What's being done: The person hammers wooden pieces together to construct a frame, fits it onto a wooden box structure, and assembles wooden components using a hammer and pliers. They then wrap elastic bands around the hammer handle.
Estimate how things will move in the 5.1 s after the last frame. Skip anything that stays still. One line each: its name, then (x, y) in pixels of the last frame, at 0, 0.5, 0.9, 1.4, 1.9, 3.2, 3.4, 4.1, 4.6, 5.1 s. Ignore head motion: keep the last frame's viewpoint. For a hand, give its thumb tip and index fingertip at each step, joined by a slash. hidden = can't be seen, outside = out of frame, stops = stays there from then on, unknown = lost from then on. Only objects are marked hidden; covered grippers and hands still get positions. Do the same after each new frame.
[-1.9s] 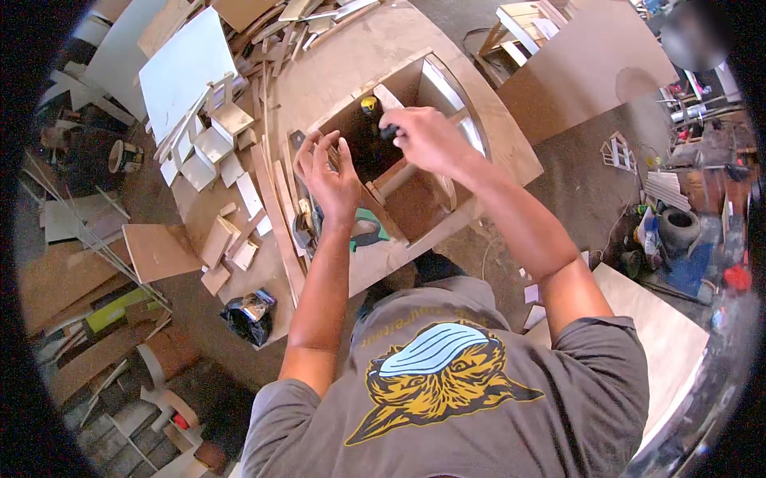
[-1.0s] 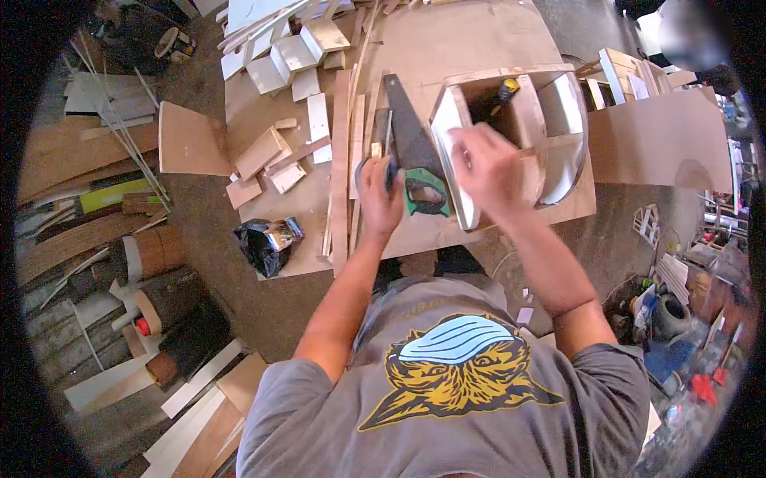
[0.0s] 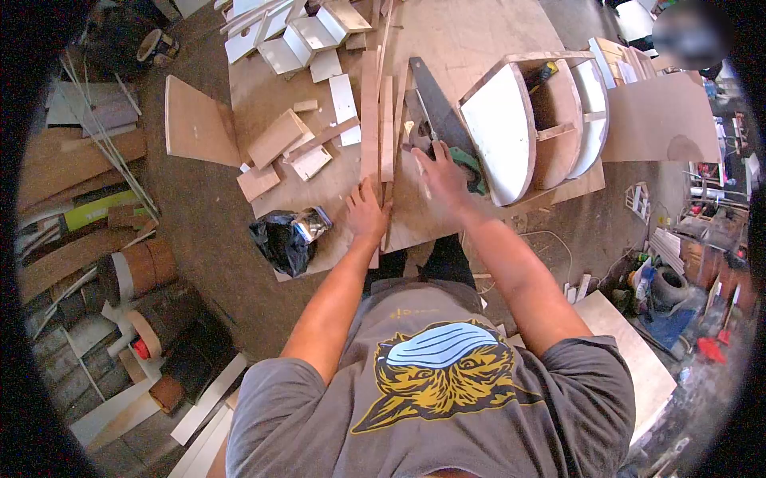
black plastic bag: (281, 243) (281, 243) (281, 243) (281, 243) (281, 243) (281, 243) (281, 243) (282, 238) (284, 232) (297, 256)
hammer with pale handle: (414, 141) (424, 144) (431, 145) stops
small pen-like bit: hidden hidden hidden (439, 135) (584, 155) (498, 215) (409, 250) hidden hidden hidden
left hand: (388, 203)/(365, 179) (394, 189)/(370, 174) (395, 179)/(380, 165) (436, 157)/(435, 142) (568, 182)/(558, 159) (495, 220)/(491, 203) (405, 252)/(403, 236) (274, 252)/(251, 246) (282, 257)/(281, 248) (300, 248)/(278, 215)
right hand: (423, 170)/(416, 151) (409, 153)/(407, 139) (409, 153)/(410, 146) (446, 134)/(448, 121) (597, 155)/(602, 149) (502, 216)/(500, 208) (412, 252)/(413, 240) (309, 269)/(294, 248) (290, 268)/(275, 239) (299, 272)/(293, 261)

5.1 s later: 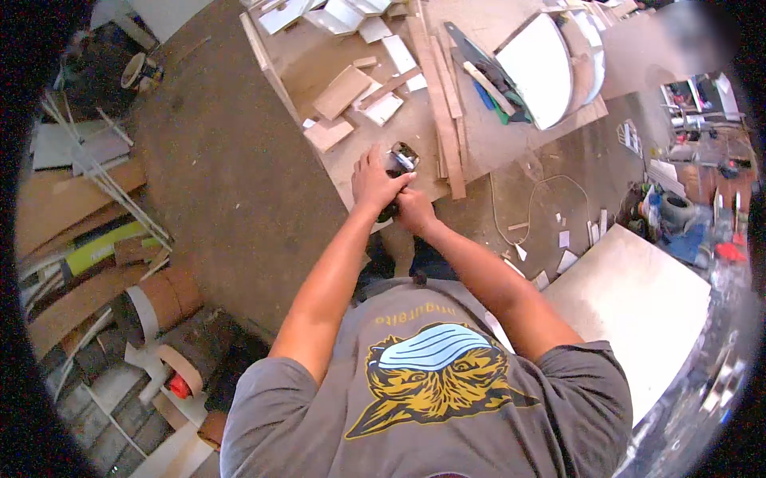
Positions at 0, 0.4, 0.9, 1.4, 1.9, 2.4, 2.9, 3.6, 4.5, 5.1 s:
black plastic bag: (389, 197) (428, 206) (507, 186) (596, 165) (615, 114) (601, 117) (603, 107) (581, 107) (576, 91) (571, 95)
small shiny box of fasteners: (403, 157) (410, 154) (487, 154) (591, 143) (602, 107) (591, 114) (593, 115) (588, 115) hidden hidden
left hand: (406, 175)/(374, 148) (422, 166)/(403, 142) (507, 164)/(489, 144) (603, 154)/(595, 131) (612, 116)/(606, 95) (601, 117)/(594, 99) (604, 118)/(596, 103) (599, 116)/(587, 105) (564, 110)/(556, 101) (587, 117)/(582, 101)
right hand: (397, 210)/(390, 198) (442, 216)/(448, 209) (529, 195)/(535, 192) (611, 170)/(616, 171) (630, 116)/(633, 113) (619, 114)/(621, 108) (622, 102)/(622, 95) (596, 93)/(594, 91) (606, 99)/(603, 97) (599, 115)/(597, 110)

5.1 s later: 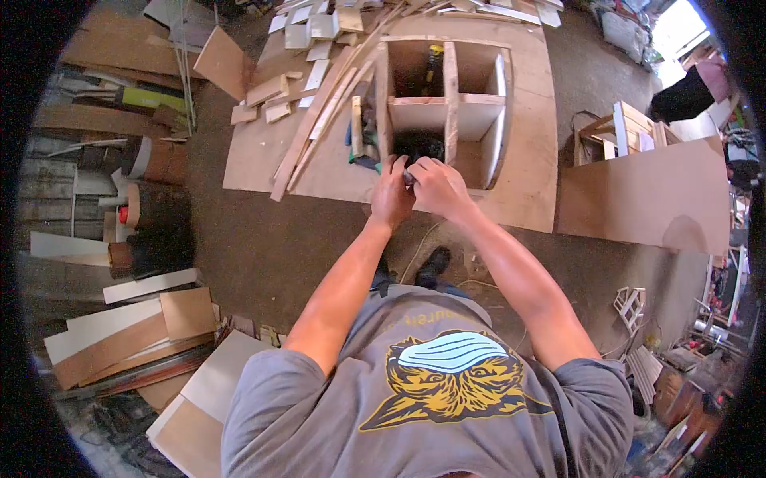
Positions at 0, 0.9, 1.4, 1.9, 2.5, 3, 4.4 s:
left hand: (409, 184)/(401, 157) (271, 215)/(263, 200) (252, 165)/(248, 156) (237, 118)/(238, 113) (215, 100)/(222, 102) (211, 55)/(217, 59) outside
right hand: (414, 184)/(413, 176) (271, 207)/(264, 191) (275, 174)/(277, 167) (235, 122)/(248, 113) (219, 97)/(228, 97) (221, 54)/(227, 56) outside

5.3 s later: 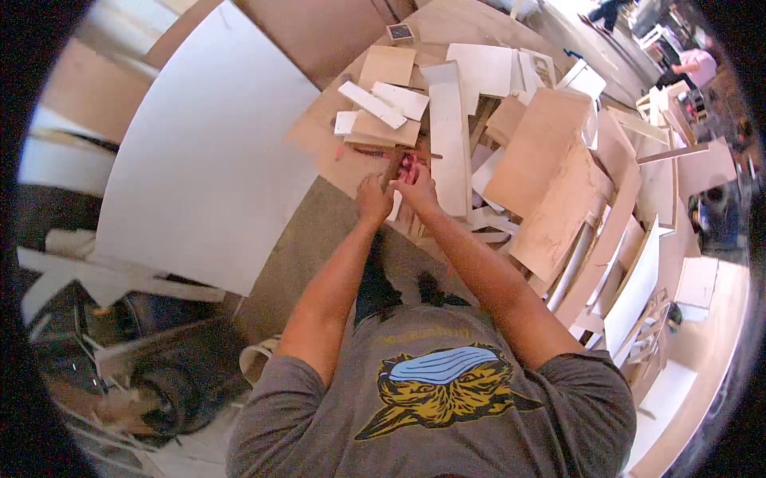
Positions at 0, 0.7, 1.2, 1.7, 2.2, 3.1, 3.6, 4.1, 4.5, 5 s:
hammer with brown wooden handle: (391, 170) (391, 170) (388, 173) (406, 197) (322, 181) (313, 178) (312, 184) (291, 182) (242, 182) (247, 160)
pink ribbon-like band: (407, 164) (407, 164) (383, 160) (400, 170) (357, 166) (323, 177) (326, 200) (310, 192) (250, 187) (255, 161)
thin reddish stick: (425, 154) (426, 164) (423, 159) (425, 192) hidden hidden (403, 165) (383, 135) (231, 126) (253, 105)
left hand: (393, 187)/(383, 173) (368, 162)/(372, 144) (387, 157)/(383, 152) (409, 176)/(412, 187) (333, 158)/(352, 168) (321, 156)/(331, 160) (321, 164)/(324, 167) (297, 155)/(308, 162) (233, 151)/(256, 150) (251, 133)/(262, 136)
right hand: (388, 180)/(412, 162) (395, 165)/(425, 157) (388, 153)/(407, 151) (391, 190)/(410, 178) (326, 184)/(339, 161) (348, 145)/(358, 135) (408, 167)/(417, 171) (352, 131)/(353, 140) (228, 139)/(236, 146) (247, 111)/(255, 118)

